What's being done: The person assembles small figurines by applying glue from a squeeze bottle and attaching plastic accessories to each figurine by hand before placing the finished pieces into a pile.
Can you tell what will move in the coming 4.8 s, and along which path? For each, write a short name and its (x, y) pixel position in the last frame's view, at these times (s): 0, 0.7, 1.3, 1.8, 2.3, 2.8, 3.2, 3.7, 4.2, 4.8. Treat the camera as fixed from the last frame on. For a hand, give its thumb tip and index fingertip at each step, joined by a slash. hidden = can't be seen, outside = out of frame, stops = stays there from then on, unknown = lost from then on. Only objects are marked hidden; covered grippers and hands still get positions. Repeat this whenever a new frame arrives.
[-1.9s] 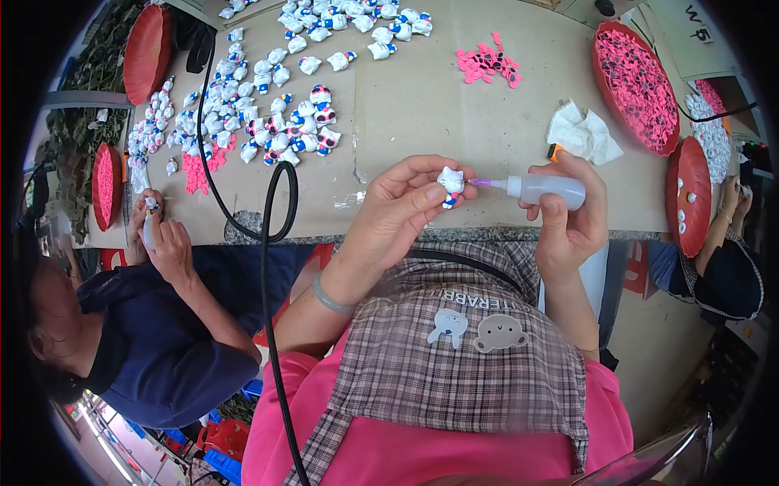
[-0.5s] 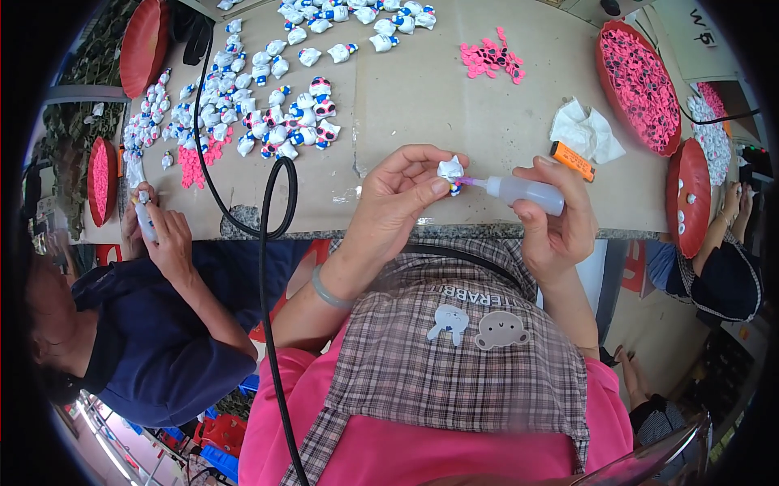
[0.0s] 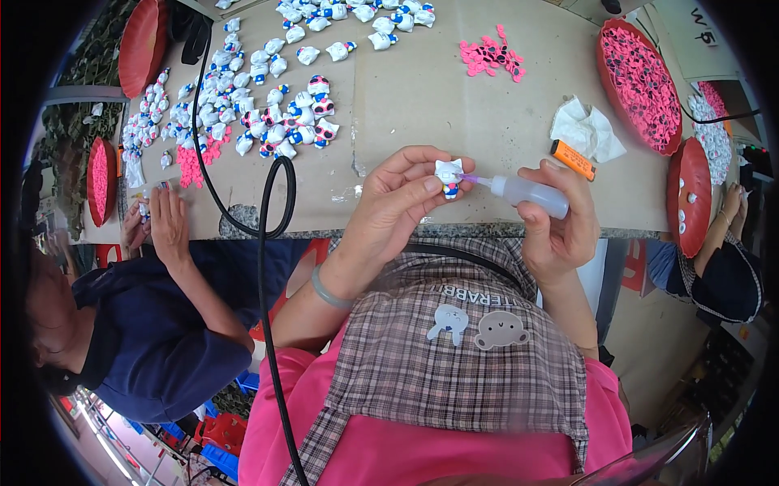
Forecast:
glue squeeze bottle with purple nozzle: (531, 196) (530, 197) (551, 182) (530, 92) (522, 96) (532, 160) (513, 177) (498, 187) (510, 181) (486, 187)
tiny pink plastic sunglasses: hidden hidden hidden hidden (489, 91) (480, 165) (463, 185) (458, 187) (453, 188) hidden
left hand: (436, 175)/(450, 155) (427, 174)/(443, 153) (432, 172)/(449, 152) (433, 174)/(447, 155) (433, 174)/(449, 155) (437, 175)/(452, 153) (448, 184)/(459, 160) (452, 188)/(456, 163) (440, 189)/(449, 158) (434, 181)/(439, 156)
right hand: (509, 202)/(545, 163) (509, 203)/(546, 164) (545, 183)/(561, 151) (509, 91)/(518, 77) (499, 100)/(503, 94) (491, 172)/(492, 164) (475, 190)/(483, 177) (467, 188)/(479, 170) (464, 189)/(474, 165) (444, 181)/(450, 162)

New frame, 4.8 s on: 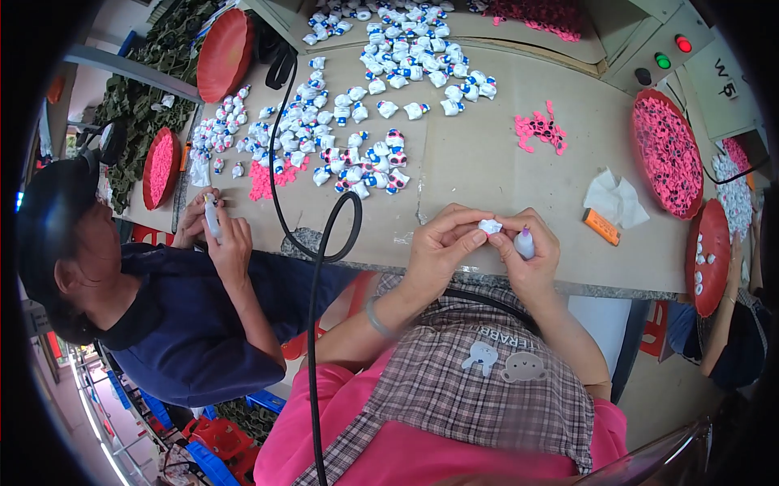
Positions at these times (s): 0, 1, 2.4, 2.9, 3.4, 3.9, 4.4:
glue squeeze bottle with purple nozzle: (525, 243) (532, 227) (567, 247) stops
white and blue cat figurine: (489, 227) (384, 205) stops
white and blue cat figurine: (416, 111) (418, 107) hidden (493, 225) stops
left hand: (483, 234)/(489, 214) (408, 119)/(417, 101) unknown
right hand: (490, 235)/(498, 219) (504, 225)/(505, 214) (557, 246)/(581, 209) (549, 246)/(573, 211) stops

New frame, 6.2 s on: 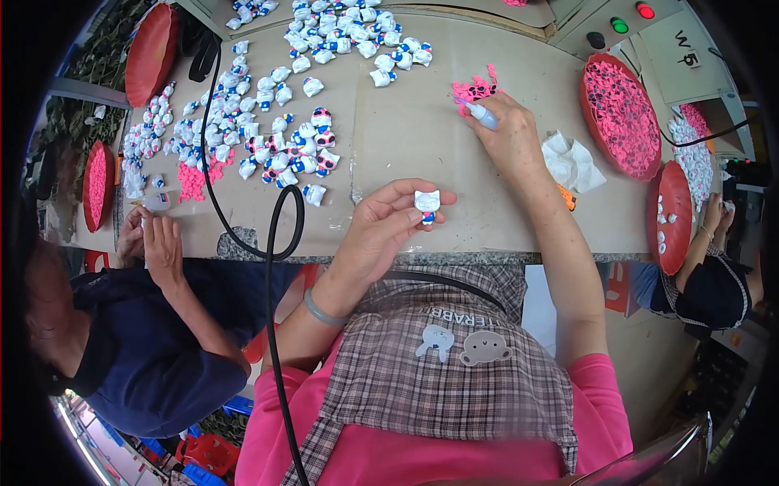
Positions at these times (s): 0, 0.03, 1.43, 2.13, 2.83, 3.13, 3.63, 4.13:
glue squeeze bottle with purple nozzle: (483, 115) (483, 115) (504, 206) (496, 209) (489, 221) (481, 220) (481, 216) (476, 221)
white and blue cat figurine: (427, 205) (427, 205) (440, 204) (447, 209) (447, 214) (440, 211) stops
tiny pink plastic sunglasses: (464, 111) (465, 112) (454, 212) (450, 216) (443, 215) (441, 215) (436, 214) hidden
left hand: (420, 209)/(434, 185) (419, 210)/(434, 185) (435, 212)/(443, 182) (444, 221)/(451, 193) (444, 226)/(453, 200) (439, 220)/(444, 197) (434, 216)/(438, 188) (435, 221)/(441, 198)
right hand: (476, 117)/(477, 111) (476, 117)/(477, 110) (468, 213)/(464, 204) (458, 215)/(462, 211) (452, 220)/(465, 208) (446, 219)/(453, 202) (445, 211)/(452, 193) (449, 213)/(452, 201)

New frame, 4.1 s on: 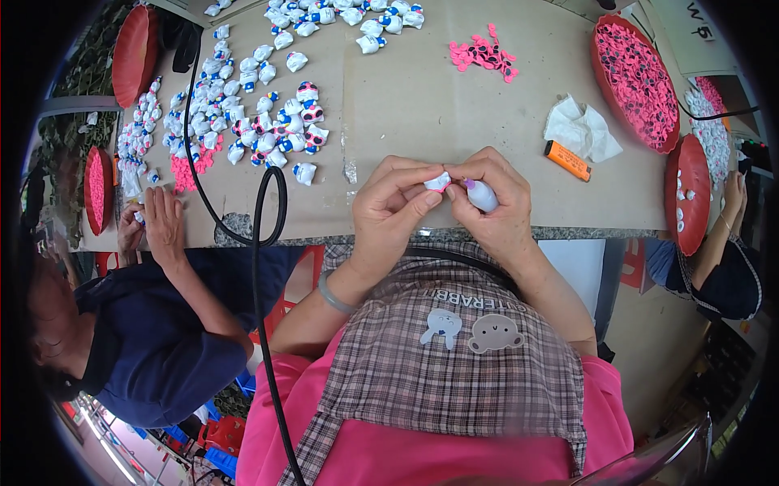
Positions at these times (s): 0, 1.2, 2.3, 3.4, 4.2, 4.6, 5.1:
glue squeeze bottle with purple nozzle: (481, 194) (490, 181) (481, 186) (457, 121) (467, 123) (468, 136) (452, 124)
white and blue cat figurine: (437, 182) (440, 183) hidden (295, 156) (295, 156) (295, 156) hidden
white and blue cat figurine: (370, 44) (370, 44) hidden (391, 123) (382, 129) (380, 131) (368, 131)
white and blue cat figurine: hidden hidden hidden (421, 125) (418, 127) (416, 127) (403, 123)
left hand: (435, 196)/(440, 170) (437, 191)/(443, 168) (376, 55)/(370, 34) (379, 114)/(401, 116) (367, 123)/(391, 122) (363, 121)/(390, 127) (357, 121)/(379, 125)
right hand: (451, 186)/(453, 172) (459, 181)/(455, 173) (449, 188)/(446, 178) (418, 134)/(414, 116) (419, 137)/(411, 118) (420, 140)/(412, 111) (411, 135)/(401, 106)

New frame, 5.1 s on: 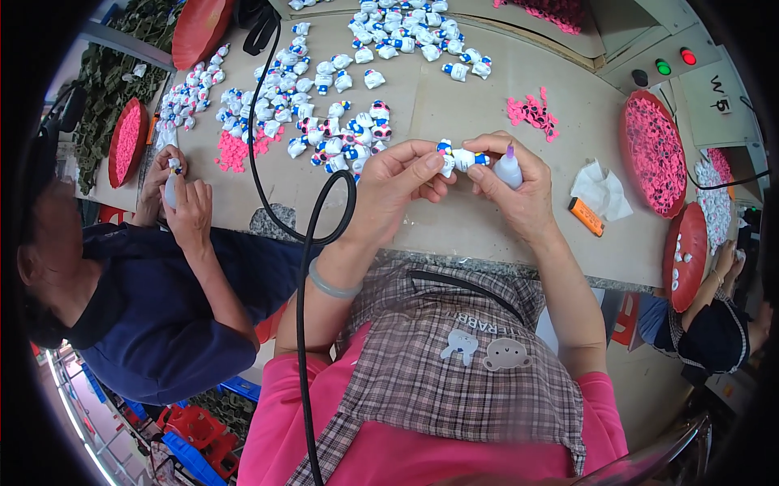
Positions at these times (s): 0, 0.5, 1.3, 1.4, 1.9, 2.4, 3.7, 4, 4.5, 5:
glue squeeze bottle with purple nozzle: (508, 169) (486, 178) (448, 130) (450, 132) (455, 121) (462, 140) (492, 108) (471, 85) (511, 153) (555, 198)
white and blue cat figurine: (446, 159) (425, 160) (277, 89) (279, 87) (391, 139) (400, 150) (414, 158) (419, 162) (444, 168) (468, 198)
white and blue cat figurine: (467, 159) (451, 165) (433, 147) (431, 145) (419, 133) (428, 151) (459, 110) (443, 97) (460, 121) (460, 121)
left hand: (431, 148)/(444, 156) (410, 155)/(430, 156) (272, 98)/(270, 92) (273, 96)/(271, 90) (389, 150)/(389, 125) (401, 159)/(404, 139) (403, 164)/(418, 135) (405, 170)/(418, 142) (426, 173)/(441, 147) (455, 198)/(471, 177)
right hand: (472, 171)/(469, 145) (447, 180)/(440, 147) (414, 140)/(410, 121) (416, 141)/(412, 123) (416, 131)/(414, 106) (423, 161)/(423, 142) (461, 116)/(457, 102) (456, 90)/(458, 68) (497, 155)/(493, 132) (544, 199)/(557, 166)

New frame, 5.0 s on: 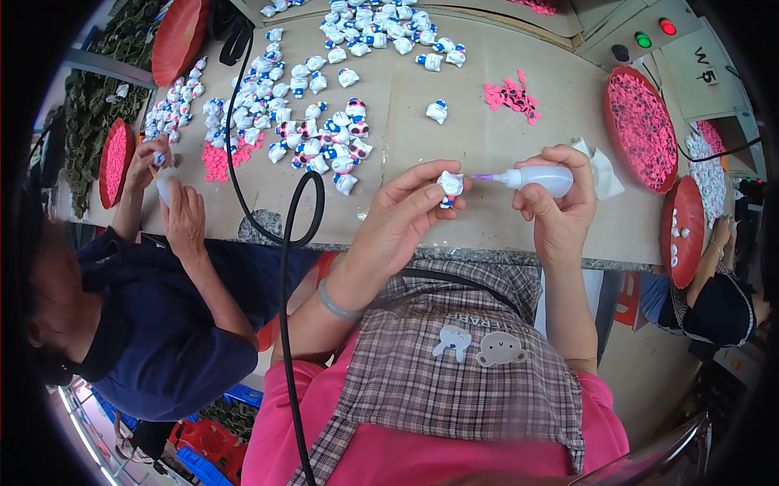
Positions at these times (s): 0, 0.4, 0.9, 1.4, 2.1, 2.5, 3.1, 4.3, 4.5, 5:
glue squeeze bottle with purple nozzle: (539, 180) (543, 204) (536, 211) (535, 210) (523, 213) (526, 209) (530, 207) (578, 131) (552, 120) (566, 136)
tiny pink plastic sunglasses: hidden hidden hidden hidden hidden hidden hidden hidden (532, 119) (530, 138)
left hand: (436, 187)/(451, 166) (452, 200)/(460, 175) unknown
right hand: (528, 182)/(539, 147) (545, 209)/(557, 165) (524, 218)/(547, 176) (520, 218)/(548, 178) (506, 218)/(533, 180) (508, 214)/(537, 178) (516, 212)/(542, 178) (553, 135)/(558, 124) (541, 124)/(544, 114) (540, 132)/(533, 129)

